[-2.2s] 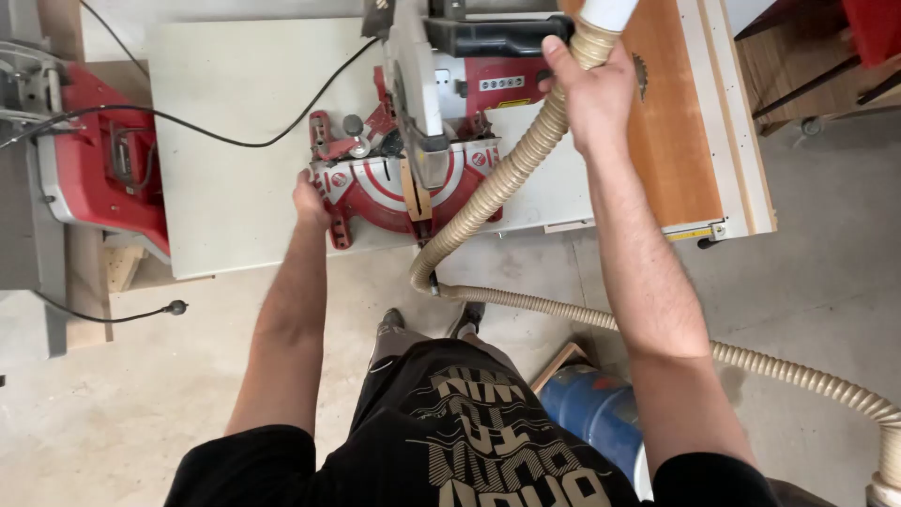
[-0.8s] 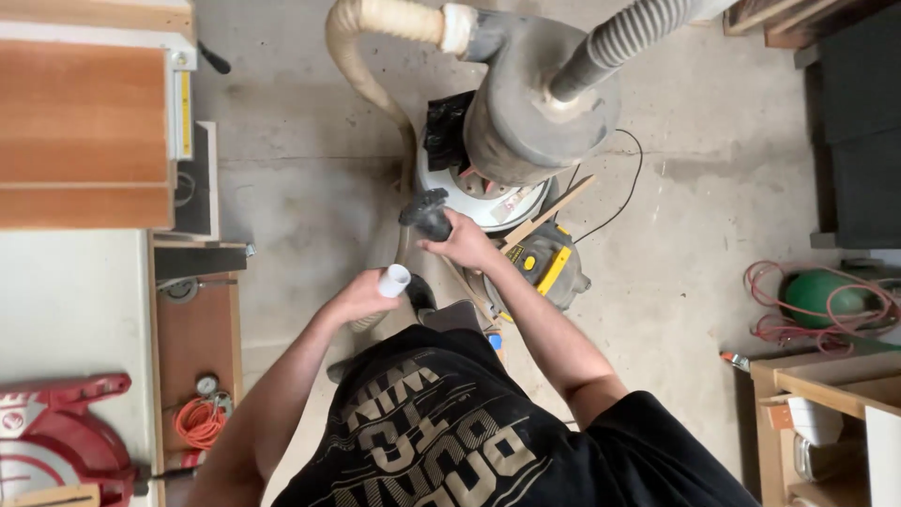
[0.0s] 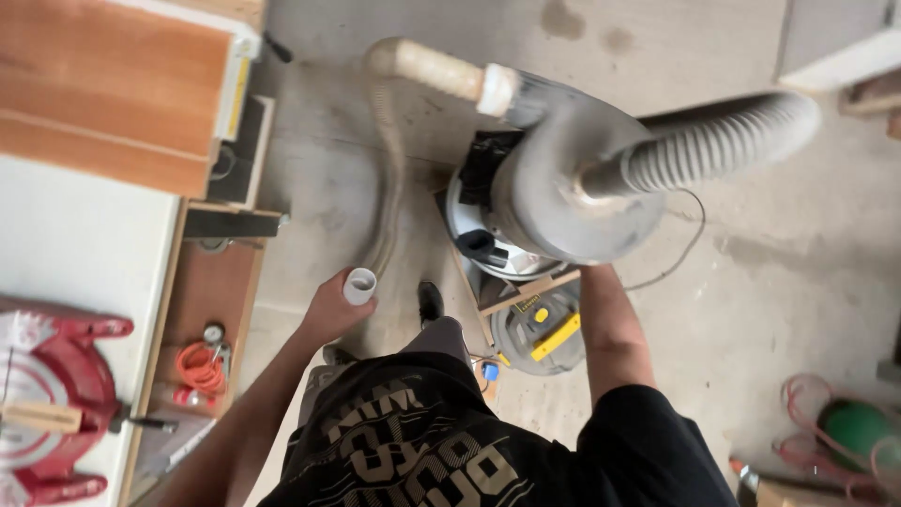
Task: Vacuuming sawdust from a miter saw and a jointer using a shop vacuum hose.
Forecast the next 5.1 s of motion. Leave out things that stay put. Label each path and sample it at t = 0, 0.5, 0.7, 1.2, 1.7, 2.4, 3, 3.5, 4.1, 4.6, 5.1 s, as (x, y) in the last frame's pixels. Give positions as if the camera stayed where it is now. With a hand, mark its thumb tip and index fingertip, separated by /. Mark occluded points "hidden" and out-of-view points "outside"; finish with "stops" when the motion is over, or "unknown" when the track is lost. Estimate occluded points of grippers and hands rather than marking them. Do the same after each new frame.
beige ribbed vacuum hose: (393, 176) (344, 219) (308, 252) (210, 329) (205, 386) (251, 385) (207, 444) (190, 464) (218, 407) (160, 302) (180, 353)
black crevice nozzle: hidden (684, 298) (395, 291) (106, 439) (18, 471) (65, 481) (33, 497) (45, 487) (30, 387) (62, 372) outside
left hand: (380, 303)/(365, 278) (307, 328)/(298, 311) (287, 366)/(273, 343) (197, 461)/(188, 442) (101, 454)/(108, 445) (94, 433)/(133, 415) (62, 454)/(109, 427) (77, 445)/(129, 413) (61, 354)/(119, 338) (100, 344)/(154, 331) (31, 380)/(69, 373)
right hand: (566, 257)/(571, 257) (628, 287)/(658, 280) (351, 352)/(347, 299) outside/(85, 485) (83, 476)/(81, 449) (134, 461)/(126, 436) outside/(75, 487) outside/(65, 498) (60, 441)/(68, 401) (100, 414)/(101, 377) (30, 410)/(35, 386)

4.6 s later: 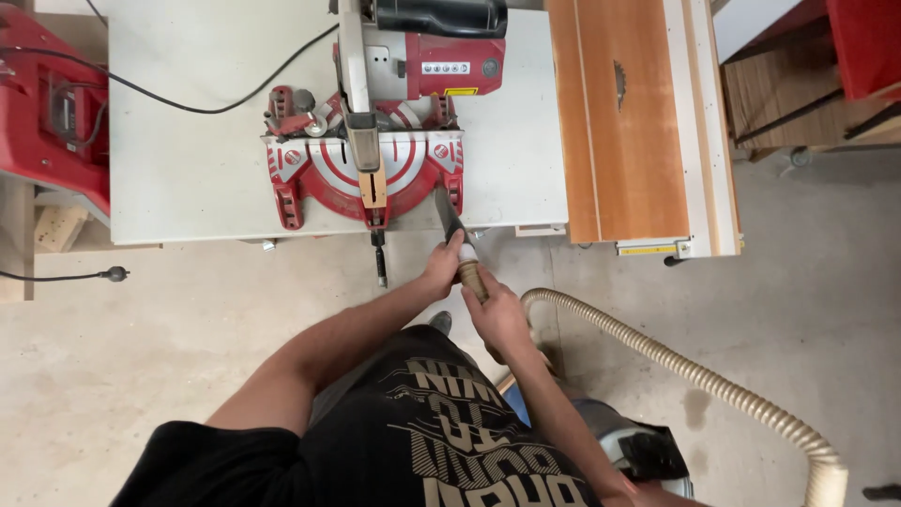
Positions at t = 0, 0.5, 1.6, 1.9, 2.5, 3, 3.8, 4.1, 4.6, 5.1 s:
beige ribbed vacuum hose: (549, 296) (500, 314) (443, 307) (447, 304) (512, 225) (556, 204) (551, 169) (585, 144) (605, 121) (636, 124)
black crevice nozzle: (446, 214) (409, 172) (361, 168) (343, 138) hidden hidden hidden hidden hidden (494, 101)
left hand: (465, 228)/(461, 246) (430, 189)/(418, 196) (382, 174)/(375, 176) (384, 166)/(377, 159) (446, 168)/(432, 117) (456, 135)/(453, 113) (460, 120)/(460, 114) (489, 114)/(486, 97) (517, 106)/(508, 81) (550, 114)/(548, 83)
right hand: (464, 291)/(477, 268) (453, 235)/(455, 218) (393, 227)/(407, 207) (390, 205)/(400, 181) (471, 142)/(451, 121) (486, 140)/(473, 117) (501, 94)/(493, 96) (530, 80)/(522, 79) (557, 70)/(541, 62) (593, 75)/(579, 67)

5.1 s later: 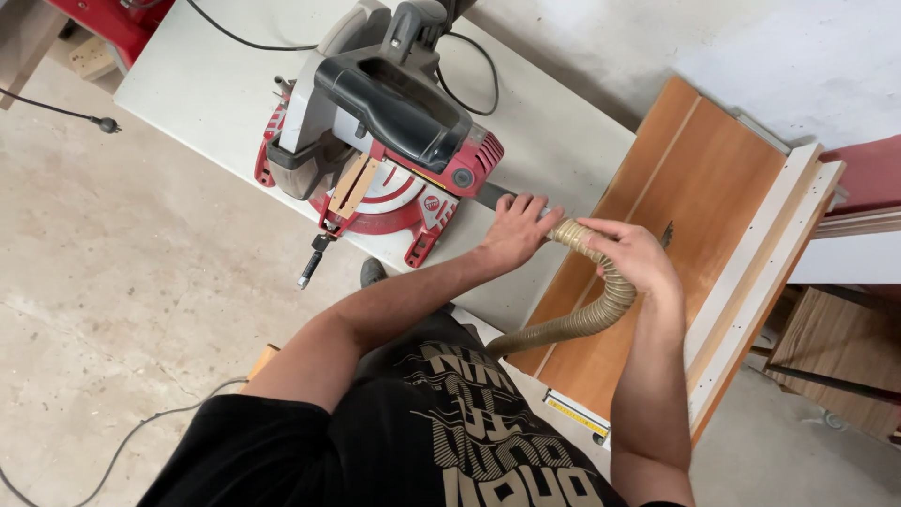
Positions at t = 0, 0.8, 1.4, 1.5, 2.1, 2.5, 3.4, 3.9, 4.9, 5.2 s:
beige ribbed vacuum hose: (605, 310) (567, 250) (605, 283) (606, 295) (563, 279) (573, 290) (486, 384) (392, 390) (440, 433) (288, 365)
black crevice nozzle: (493, 196) (496, 190) (498, 185) (499, 185) (498, 156) (495, 168) (500, 230) (459, 263) (397, 302) (289, 209)
left hand: (549, 238)/(560, 211) (510, 163)/(517, 140) (544, 190)/(547, 159) (548, 204)/(551, 175) (528, 193)/(542, 171) (528, 206)/(537, 179) (501, 278)/(520, 264) (378, 306)/(402, 280) (360, 315)/(392, 291) (317, 308)/(340, 278)
right hand: (583, 241)/(582, 223) (544, 148)/(543, 140) (590, 172)/(587, 165) (596, 193)/(595, 184) (578, 203)/(576, 198) (579, 216)/(577, 208) (487, 307)/(509, 294) (443, 342)/(465, 337) (381, 380)/(411, 370) (231, 375)/(280, 322)

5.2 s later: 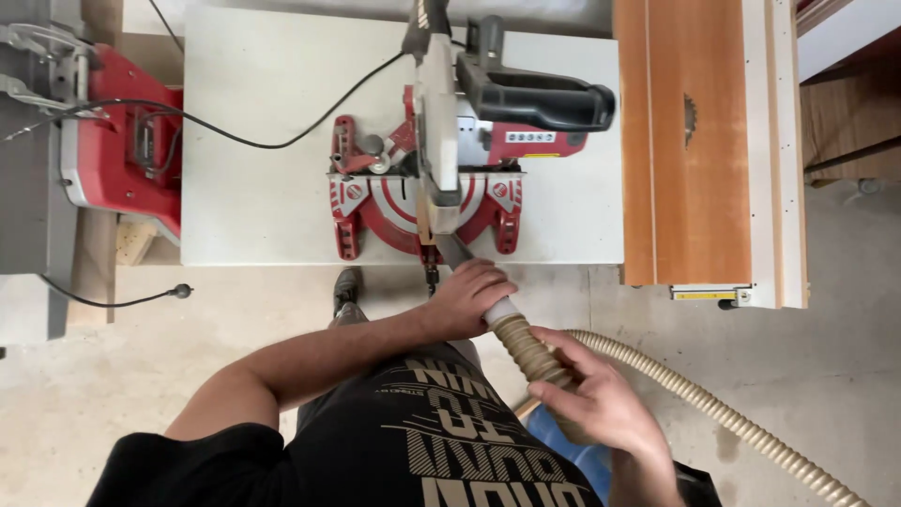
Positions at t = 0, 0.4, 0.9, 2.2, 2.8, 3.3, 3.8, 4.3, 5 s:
beige ribbed vacuum hose: (542, 369) (207, 199) (306, 104) (365, 119) (370, 120) (383, 106) (343, 121) (368, 124) (340, 128)
black crevice nozzle: (455, 253) (264, 110) hidden hidden hidden hidden (375, 108) (373, 110) (371, 114)
left hand: (505, 322)/(515, 286) (253, 75)/(247, 71) (309, 62)/(292, 54) (385, 93)/(377, 87) (395, 117)/(384, 109) (392, 99)/(378, 97) (370, 73)/(365, 78) (417, 99)/(402, 105) (386, 126)/(382, 100)
right hand: (534, 392)/(531, 334) (333, 317)/(333, 287) (313, 140)/(353, 114) (355, 149)/(399, 131) (358, 158)/(400, 140) (358, 151)/(402, 137) (355, 142)/(397, 126) (354, 138)/(398, 124) (361, 131)/(405, 113)

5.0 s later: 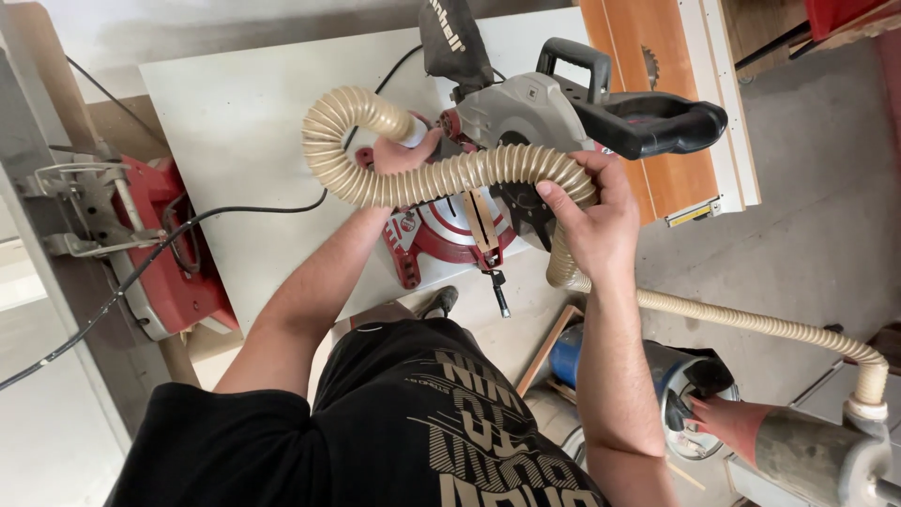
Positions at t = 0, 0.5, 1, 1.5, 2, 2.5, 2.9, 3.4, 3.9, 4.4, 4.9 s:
beige ribbed vacuum hose: (450, 176) (495, 306) (508, 320) (507, 331) (411, 233) (405, 207) (432, 176) (407, 229) (446, 360) (561, 388) (563, 341)
black crevice nozzle: (442, 146) (465, 161) (467, 176) (481, 195) (408, 125) (405, 130) (387, 152) (362, 183) (387, 245) (491, 247) hidden
left hand: (461, 155)/(449, 130) (466, 225)/(482, 217) (462, 230)/(487, 225) (478, 246)/(498, 231) (395, 114)/(379, 100) (405, 115)/(393, 99) (387, 124)/(374, 107) (350, 159)/(334, 141) (388, 265)/(374, 250) (503, 289)/(502, 275) (479, 233)/(480, 216)
right hand: (539, 189)/(574, 162) (558, 355)/(565, 314) (557, 371)/(566, 338) (607, 369)/(605, 331) (513, 303)/(509, 265) (483, 279)/(484, 245) (524, 251)/(526, 218) (529, 287)/(530, 250) (565, 378)/(559, 340) (642, 397)/(633, 367) (641, 377)/(630, 346)

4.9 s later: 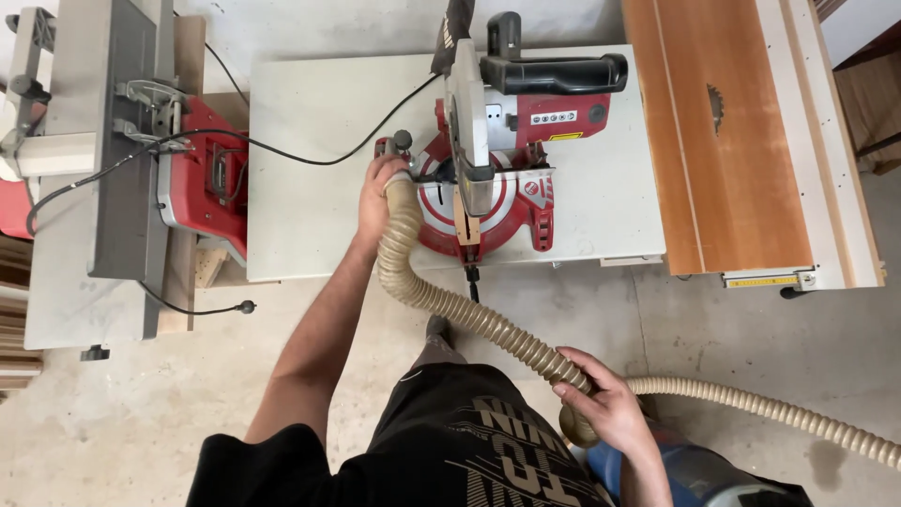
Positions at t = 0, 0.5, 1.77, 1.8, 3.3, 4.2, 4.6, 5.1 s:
beige ribbed vacuum hose: (472, 315) (456, 299) (422, 266) (423, 268) (777, 169) (759, 130) (733, 126) (741, 146)
black crevice nozzle: hidden hidden (420, 155) (421, 155) hidden hidden hidden (578, 133)
saw clamp with black knob: (403, 139) (360, 137) (359, 138) (359, 138) (359, 138) (359, 138) (359, 138) hidden
left hand: (412, 186)/(410, 167) (412, 171)/(402, 152) (420, 148)/(410, 131) (419, 149)/(409, 132) (581, 104)/(580, 122) (580, 93)/(576, 92) (564, 96)/(550, 86) (631, 103)/(624, 98)
right hand: (558, 388)/(558, 353) (541, 368)/(541, 332) (497, 346)/(502, 305) (499, 346)/(504, 305) (882, 225)/(855, 220) (875, 177)/(843, 172) (840, 148)/(814, 143) (824, 156)/(807, 149)

